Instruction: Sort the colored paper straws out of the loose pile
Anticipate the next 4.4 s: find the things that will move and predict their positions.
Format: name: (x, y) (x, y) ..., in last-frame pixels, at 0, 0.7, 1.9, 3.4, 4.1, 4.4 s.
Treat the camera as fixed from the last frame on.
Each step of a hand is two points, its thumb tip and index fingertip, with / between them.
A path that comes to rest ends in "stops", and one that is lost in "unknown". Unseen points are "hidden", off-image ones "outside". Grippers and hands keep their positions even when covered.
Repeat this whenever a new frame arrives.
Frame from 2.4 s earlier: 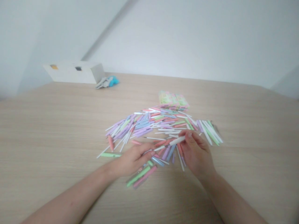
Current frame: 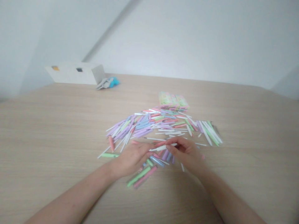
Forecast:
white pen barrel: (151, 150) (148, 149) (149, 147) (149, 151) (145, 151) (146, 148)
white tapered pen front section: (165, 147) (167, 145) (172, 139) (175, 145) (183, 142) (167, 151)
thin white pen refill: hidden (155, 147) (157, 145) (160, 148) (172, 151) (167, 173)
left hand: (152, 153)/(160, 148) (153, 151)/(160, 151) (152, 148)/(160, 144) (154, 153)/(163, 144) (150, 145)/(155, 141) (149, 139)/(149, 138)
right hand: (167, 146)/(164, 145) (169, 145)/(167, 142) (175, 138)/(173, 136) (166, 143)/(162, 144) (178, 134)/(177, 140) (159, 150)/(161, 161)

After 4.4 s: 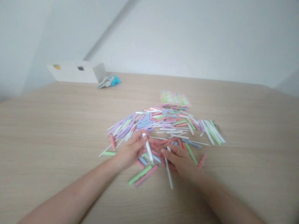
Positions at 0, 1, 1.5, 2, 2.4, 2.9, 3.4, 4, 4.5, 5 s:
white pen barrel: (148, 147) (149, 145) (149, 142) (156, 145) (159, 146) (166, 141) (170, 139) (172, 139) (168, 147) (168, 148)
white tapered pen front section: (169, 150) (164, 155) (167, 154) (175, 147) (175, 148) (185, 141) (188, 140) (188, 143) (183, 148) (182, 148)
thin white pen refill: (169, 172) (169, 179) (168, 176) (168, 166) (165, 163) (175, 158) (178, 155) (179, 155) (177, 162) (177, 163)
left hand: (150, 138)/(150, 137) (150, 143)/(149, 133) (151, 139)/(148, 132) (154, 142)/(156, 144) (155, 144)/(162, 144) (156, 150)/(163, 146) (156, 149)/(161, 145) (155, 148)/(160, 145) (157, 148)/(161, 146) (155, 149)/(164, 140)
right hand: (161, 149)/(163, 160) (155, 157)/(161, 168) (156, 154)/(162, 166) (165, 146)/(162, 147) (166, 147)/(162, 144) (177, 135)/(174, 136) (181, 134)/(178, 135) (183, 132)/(179, 134) (176, 135)/(173, 142) (175, 136)/(174, 144)

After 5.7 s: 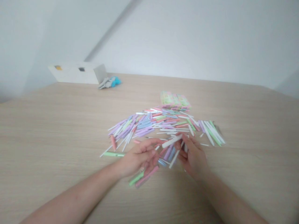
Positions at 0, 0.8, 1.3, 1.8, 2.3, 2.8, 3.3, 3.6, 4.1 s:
white pen barrel: (171, 141) (169, 142) (165, 146) (164, 147) (161, 145) (155, 145) (151, 141) (149, 145) (153, 147)
white tapered pen front section: (186, 146) (184, 147) (181, 145) (179, 145) (178, 147) (176, 150) (174, 153) (180, 150) (188, 144)
thin white pen refill: (176, 156) (174, 157) (171, 159) (170, 159) (170, 161) (168, 168) (168, 163) (167, 150) (173, 140)
left hand: (157, 152)/(162, 143) (158, 152)/(161, 146) (158, 153)/(160, 147) (158, 154)/(158, 151) (157, 149)/(155, 147) (158, 149)/(156, 144) (151, 141)/(152, 144) (151, 143)/(153, 148) (154, 150)/(161, 147)
right hand: (181, 133)/(178, 136) (180, 134)/(175, 137) (176, 136)/(171, 141) (174, 137)/(170, 144) (171, 138)/(170, 147) (165, 143)/(164, 151) (168, 142)/(164, 147) (175, 137)/(172, 141) (189, 132)/(183, 133)

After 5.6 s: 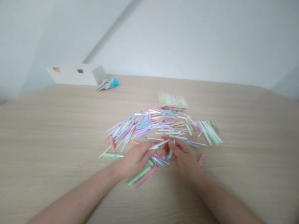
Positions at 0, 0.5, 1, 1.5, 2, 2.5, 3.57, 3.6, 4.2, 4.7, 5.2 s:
white tapered pen front section: (171, 151) (186, 141) (185, 136) (180, 138) (169, 143) (165, 146) (166, 146) (166, 146) (164, 148) (165, 147) (174, 138)
thin white pen refill: (164, 142) (163, 143) (163, 144) (163, 144) (159, 146) hidden hidden hidden hidden hidden (160, 144)
left hand: (154, 151)/(161, 150) (153, 149)/(159, 147) (153, 150)/(159, 150) (153, 150)/(159, 149) (154, 150)/(161, 147) (153, 151)/(160, 151) (150, 150)/(157, 145) (150, 150)/(157, 145) (153, 152)/(159, 150) (153, 152)/(161, 147) (151, 149)/(159, 143)
right hand: (169, 141)/(164, 139) (191, 128)/(185, 132) (193, 127)/(188, 132) (188, 130)/(182, 133) (172, 140)/(170, 139) (167, 145)/(165, 144) (168, 146)/(164, 144) (168, 146)/(164, 144) (166, 149)/(160, 146) (165, 148)/(161, 146) (174, 137)/(173, 139)

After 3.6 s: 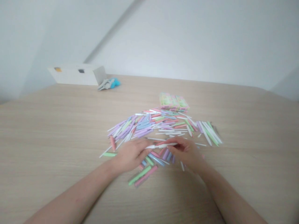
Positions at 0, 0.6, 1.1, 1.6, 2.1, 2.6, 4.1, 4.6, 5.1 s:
white pen barrel: (150, 147) (151, 150) (153, 149) (152, 146) (150, 146) (151, 146) (143, 137) stops
white tapered pen front section: (166, 146) (164, 148) (165, 147) (174, 138) (176, 141) (175, 140) (184, 135) (185, 135) (196, 130)
thin white pen refill: hidden hidden hidden (160, 144) (159, 144) (160, 144) (166, 134) stops
left hand: (150, 149)/(157, 145) (153, 152)/(159, 149) (153, 151)/(161, 147) (151, 148)/(159, 143) (150, 147)/(158, 143) (152, 148)/(162, 143) (144, 138)/(147, 133) stops
right hand: (168, 146)/(164, 143) (166, 149)/(160, 146) (165, 148)/(161, 146) (174, 137)/(173, 139) (176, 136)/(171, 137) (168, 141)/(166, 143) (176, 132)/(174, 136) (177, 134)/(175, 135) (188, 127)/(186, 128)

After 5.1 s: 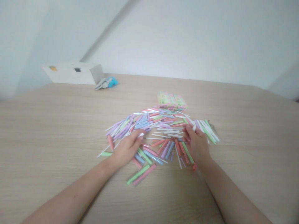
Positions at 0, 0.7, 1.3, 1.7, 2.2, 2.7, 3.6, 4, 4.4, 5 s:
white pen barrel: (141, 135) (138, 133) (139, 133) (143, 140) (145, 148) (142, 144) (139, 141) stops
white tapered pen front section: (194, 128) (154, 136) (152, 129) (169, 129) (166, 137) (173, 144) (174, 141) (178, 136) (177, 135) (172, 137)
thin white pen refill: (155, 138) hidden hidden (161, 141) (155, 143) (154, 139) (154, 137) (155, 139) stops
left hand: (141, 136)/(145, 132) (139, 134)/(143, 129) (139, 134)/(143, 130) (147, 140)/(151, 138) (156, 152)/(155, 153) (151, 148)/(150, 149) (147, 144)/(147, 146) stops
right hand: (186, 125)/(184, 127) (152, 138)/(152, 140) (151, 132)/(152, 134) (159, 129)/(166, 136) (155, 136)/(160, 144) (167, 138)/(164, 135) (165, 135)/(164, 134) (169, 131)/(168, 131) (169, 132)/(166, 133) (165, 136)/(162, 137)

